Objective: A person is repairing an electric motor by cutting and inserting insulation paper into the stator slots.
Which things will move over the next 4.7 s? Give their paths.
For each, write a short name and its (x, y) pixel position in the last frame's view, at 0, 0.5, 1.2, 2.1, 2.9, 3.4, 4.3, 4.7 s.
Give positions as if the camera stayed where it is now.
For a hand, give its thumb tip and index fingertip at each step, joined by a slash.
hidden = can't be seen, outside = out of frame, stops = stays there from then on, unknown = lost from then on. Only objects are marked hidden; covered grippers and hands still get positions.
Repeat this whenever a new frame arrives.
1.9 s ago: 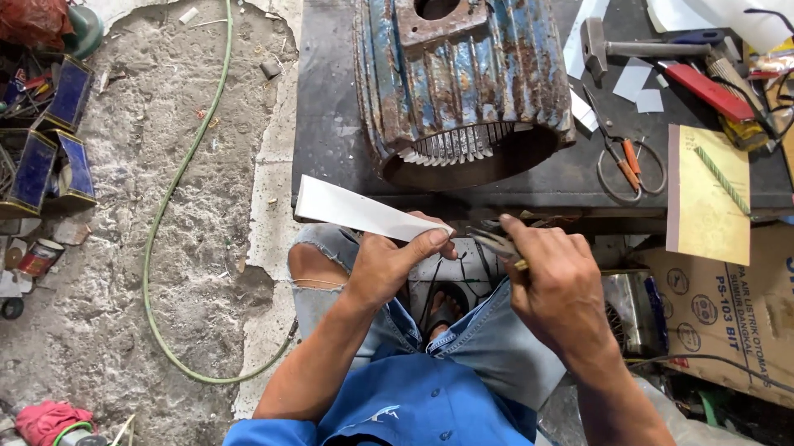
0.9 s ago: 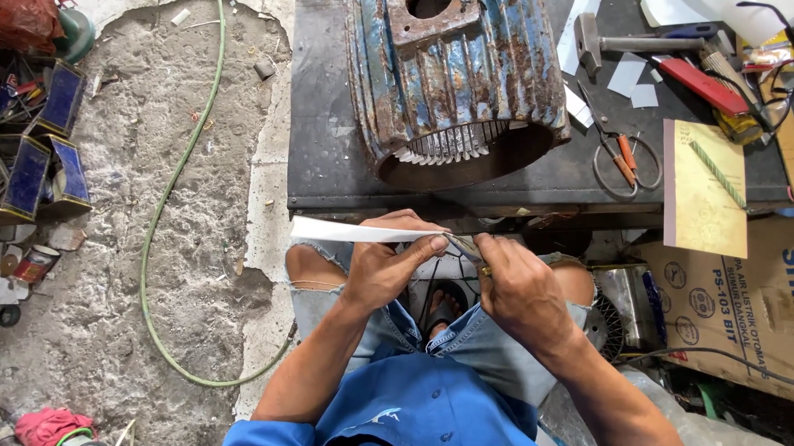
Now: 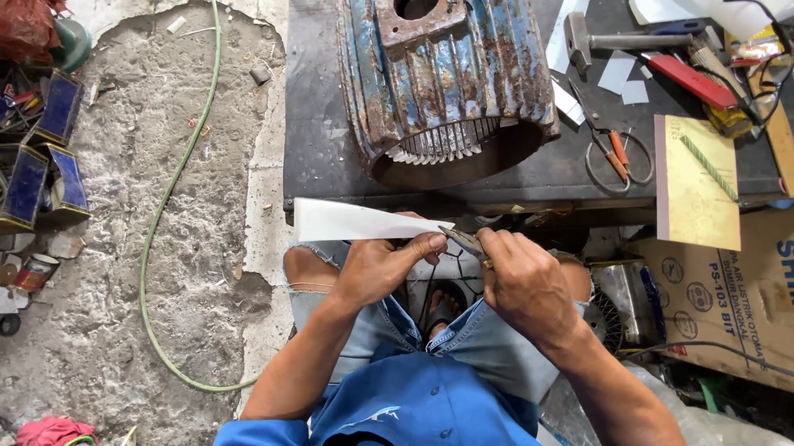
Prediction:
white insulation paper strip: (370, 223) (373, 231) (377, 221) (376, 220) (380, 228) (463, 227) (403, 230) (399, 218)
yellow-handled needle-nose pliers: (474, 248) (475, 250) (465, 252) (455, 245) (455, 243) (570, 250) (542, 243) (527, 234)
left hand: (441, 238)/(442, 239) (445, 237)/(450, 240) (440, 241)/(432, 250) (433, 223)/(440, 243) (439, 226)/(450, 236) (474, 259)/(465, 267) (469, 246)/(470, 236) (466, 253)/(464, 235)
right hand: (487, 258)/(478, 240) (482, 251)/(475, 237) (482, 261)/(467, 241) (440, 247)/(447, 229) (442, 250)/(439, 243) (497, 248)/(536, 209) (479, 247)/(502, 223) (478, 238)/(491, 219)

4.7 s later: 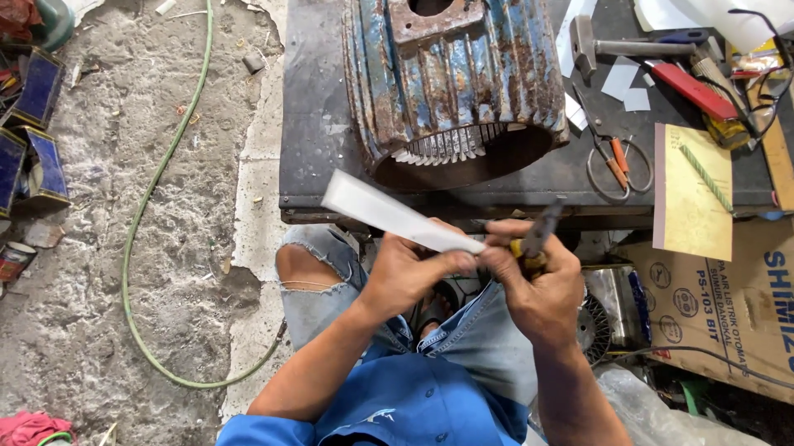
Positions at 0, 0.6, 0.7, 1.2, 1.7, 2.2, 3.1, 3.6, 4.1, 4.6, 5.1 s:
white insulation paper strip: (403, 222) (379, 220) (379, 219) (375, 223) (376, 224) (386, 224) (398, 226) (411, 255) (400, 244) (406, 257) (389, 244)
yellow-handled needle-nose pliers: (533, 242) (501, 244) (502, 244) (491, 250) (489, 250) (490, 251) (489, 253) (482, 255) (480, 245) (479, 245) (608, 121)
left hand: (471, 259)/(470, 240) (461, 244)/(460, 236) (459, 241)/(460, 237) (454, 240)/(459, 236) (455, 239)/(459, 237) (459, 240)/(463, 245) (466, 240)/(459, 260) (463, 224)/(464, 249) (463, 217)/(472, 214) (459, 219)/(470, 208) (445, 247)/(467, 274)
right hand: (484, 244)/(497, 224) (512, 247)/(502, 215) (510, 247)/(502, 219) (508, 259)/(498, 246) (498, 259)/(495, 249) (501, 258)/(496, 248) (500, 265)/(496, 257) (480, 260)/(482, 242) (462, 242)/(466, 234) (460, 242)/(463, 237) (603, 129)/(663, 96)

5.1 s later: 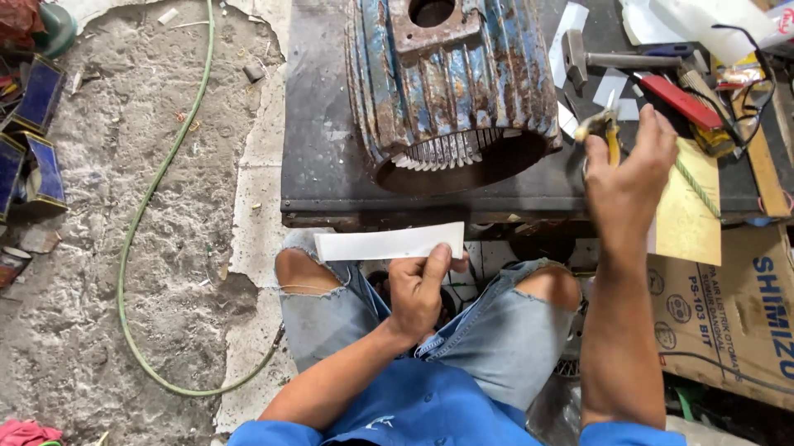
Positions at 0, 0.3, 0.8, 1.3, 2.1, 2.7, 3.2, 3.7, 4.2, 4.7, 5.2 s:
white insulation paper strip: (390, 244) (398, 230) (454, 265) (473, 256) (448, 289) (439, 248) (476, 251) (474, 261) (421, 272) (472, 232) (468, 241)
left hand: (444, 247)/(466, 274) (448, 249)/(463, 280) (468, 282)/(463, 275) (473, 267)/(477, 262) (451, 312)/(453, 312) (471, 265)/(449, 238) (472, 257)/(476, 250) (472, 265)/(477, 267) (442, 324)/(439, 318) (463, 225)/(455, 229) (464, 259)/(440, 242)
right hand: (596, 136)/(652, 105) (476, 251)/(452, 259) (481, 271)/(472, 278) (478, 257)/(473, 264) (496, 234)/(491, 247) (470, 258)/(469, 260) (479, 252)/(471, 254) (472, 257)/(473, 272) (507, 229)/(507, 239) (463, 228)/(473, 219) (450, 258)/(451, 239)

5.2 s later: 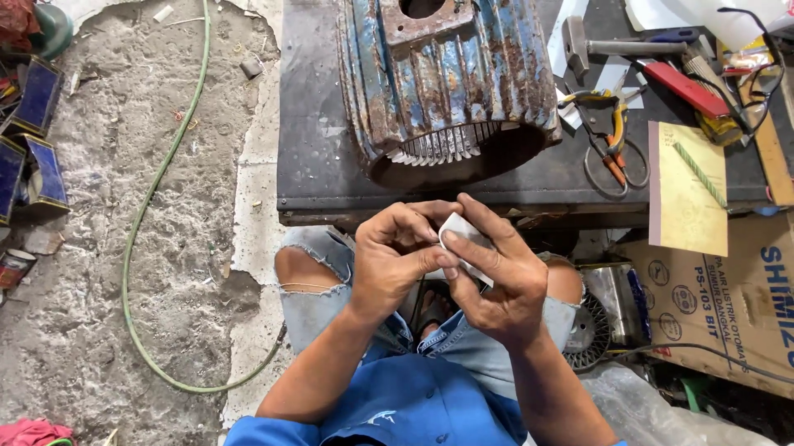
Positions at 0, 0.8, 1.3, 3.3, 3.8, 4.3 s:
white insulation paper strip: (463, 239) (438, 252) (461, 233) (643, 21) (625, 105) (622, 166)
rusty blue motor stator housing: (447, 82) (447, 82) (447, 82) (504, 74) (490, 82) (479, 89)
left hand: (459, 258)/(435, 240) (451, 273)/(424, 255) (440, 265)/(422, 238) outside/(405, 37) unknown
right hand: (445, 256)/(445, 237) (447, 273)/(439, 263) (469, 245)/(466, 249) (647, 36)/(637, 53) (626, 125)/(610, 134) (599, 174)/(617, 173)

